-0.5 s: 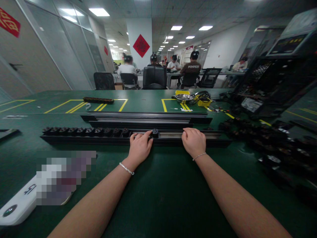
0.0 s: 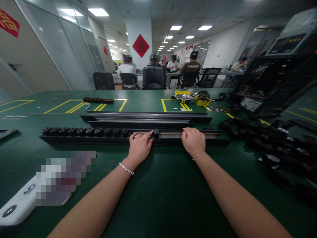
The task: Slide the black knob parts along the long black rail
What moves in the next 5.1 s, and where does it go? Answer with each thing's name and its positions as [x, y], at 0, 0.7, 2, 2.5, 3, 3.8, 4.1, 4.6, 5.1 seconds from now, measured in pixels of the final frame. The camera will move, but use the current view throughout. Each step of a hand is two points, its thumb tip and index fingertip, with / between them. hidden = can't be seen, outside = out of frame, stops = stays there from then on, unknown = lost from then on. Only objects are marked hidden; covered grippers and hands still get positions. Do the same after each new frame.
black knob part: [156, 133] [159, 133] [164, 132] [163, 133] [165, 133] [168, 132] [168, 132] [170, 133] [172, 133]
right hand: [185, 132]/[182, 130] [185, 132]/[182, 129] [160, 131]/[163, 128] [160, 133]/[163, 131] [162, 133]/[164, 132] [165, 133]/[166, 133] [165, 133]/[167, 133] [168, 133]/[169, 133] [169, 133]/[170, 132]

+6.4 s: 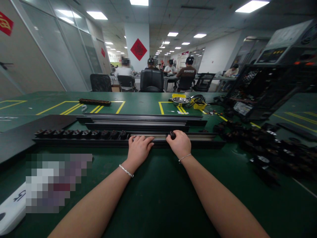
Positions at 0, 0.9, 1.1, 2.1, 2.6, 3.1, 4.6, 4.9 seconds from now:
black knob part: [173, 135] [175, 135] [175, 134] [178, 135] [178, 135] [180, 135] [184, 135] [185, 135]
right hand: [170, 135]/[171, 135] [172, 135]/[173, 135] [173, 135]/[173, 136] [176, 135]/[176, 135] [176, 135]/[177, 136] [177, 135]/[180, 136] [181, 135]/[182, 136] [181, 135]/[183, 137]

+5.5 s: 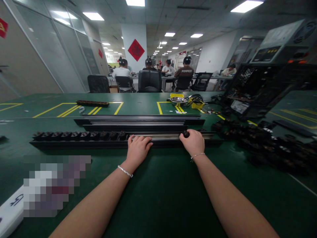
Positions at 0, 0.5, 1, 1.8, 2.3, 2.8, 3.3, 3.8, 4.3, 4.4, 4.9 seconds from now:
black knob part: [186, 134] [191, 134] [192, 133] [199, 133] [201, 133] [204, 133] [207, 133] [210, 133] [212, 133] [212, 133] [214, 133]
right hand: [183, 134]/[185, 136] [187, 134]/[190, 136] [189, 134]/[192, 135] [195, 134]/[197, 135] [197, 134]/[198, 135] [200, 134]/[202, 135] [203, 134]/[204, 135] [206, 134]/[207, 135] [207, 134]/[210, 134] [208, 134]/[210, 134] [210, 134]/[212, 133]

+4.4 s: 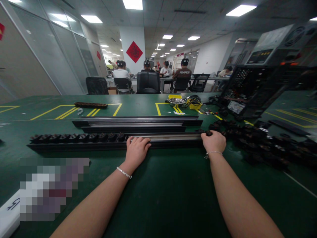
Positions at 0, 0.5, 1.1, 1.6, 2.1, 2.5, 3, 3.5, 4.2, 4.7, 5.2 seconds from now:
black knob part: [209, 133] [211, 133] [214, 133] [217, 134] [219, 133] [221, 133] [228, 136] hidden hidden hidden hidden
left hand: [150, 144]/[150, 141] [149, 143]/[150, 141] [149, 143]/[150, 141] [148, 143]/[150, 141] [148, 143]/[150, 141] [147, 143]/[150, 142] [147, 144]/[150, 141] [148, 142]/[149, 141] [127, 136]/[120, 128] [126, 137]/[122, 133] [129, 137]/[125, 133]
right hand: [205, 134]/[207, 134] [207, 134]/[208, 133] [209, 134]/[212, 133] [212, 134]/[216, 132] [214, 134]/[218, 133] [216, 134]/[219, 132] [222, 137]/[228, 136] [226, 145]/[229, 139] [186, 135]/[183, 132] stops

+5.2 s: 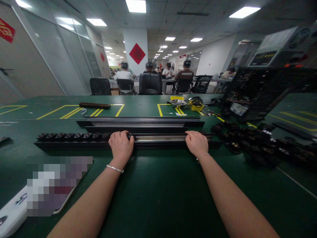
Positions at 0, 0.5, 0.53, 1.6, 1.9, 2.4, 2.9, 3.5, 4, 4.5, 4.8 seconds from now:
black knob part: [129, 135] [132, 135] [132, 135] [137, 136] [138, 136] [141, 136] [143, 137] [145, 137] [148, 137] [151, 136] [153, 137]
left hand: [132, 137]/[127, 133] [135, 136]/[131, 132] [135, 136]/[131, 132] [138, 138]/[135, 133] [139, 138]/[136, 133] [138, 139]/[138, 133] [138, 140]/[139, 135] [139, 141]/[141, 137] [142, 144]/[145, 137] [145, 145]/[147, 138] [146, 146]/[149, 138]
right hand: [189, 136]/[185, 133] [189, 136]/[185, 133] [189, 136]/[185, 133] [189, 136]/[185, 133] [188, 136]/[185, 133] [189, 136]/[185, 133] [189, 136]/[185, 133] [189, 136]/[185, 133] [189, 136]/[185, 133] [185, 136]/[182, 132] [170, 139]/[167, 134]

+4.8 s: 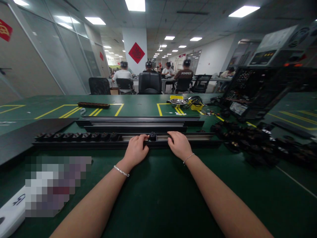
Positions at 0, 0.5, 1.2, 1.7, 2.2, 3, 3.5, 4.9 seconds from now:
black knob part: [153, 136] [155, 136] [159, 136] [164, 136] [169, 136] [177, 135] [180, 135] [194, 134]
left hand: [145, 146]/[149, 138] [146, 147]/[150, 138] [148, 150]/[153, 138] stops
right hand: [169, 138]/[167, 133] [156, 139]/[156, 132] [156, 137]/[157, 134] [161, 136]/[162, 134] [167, 137]/[167, 135] [175, 136]/[175, 135] [177, 136]/[178, 135] [191, 135]/[193, 134]

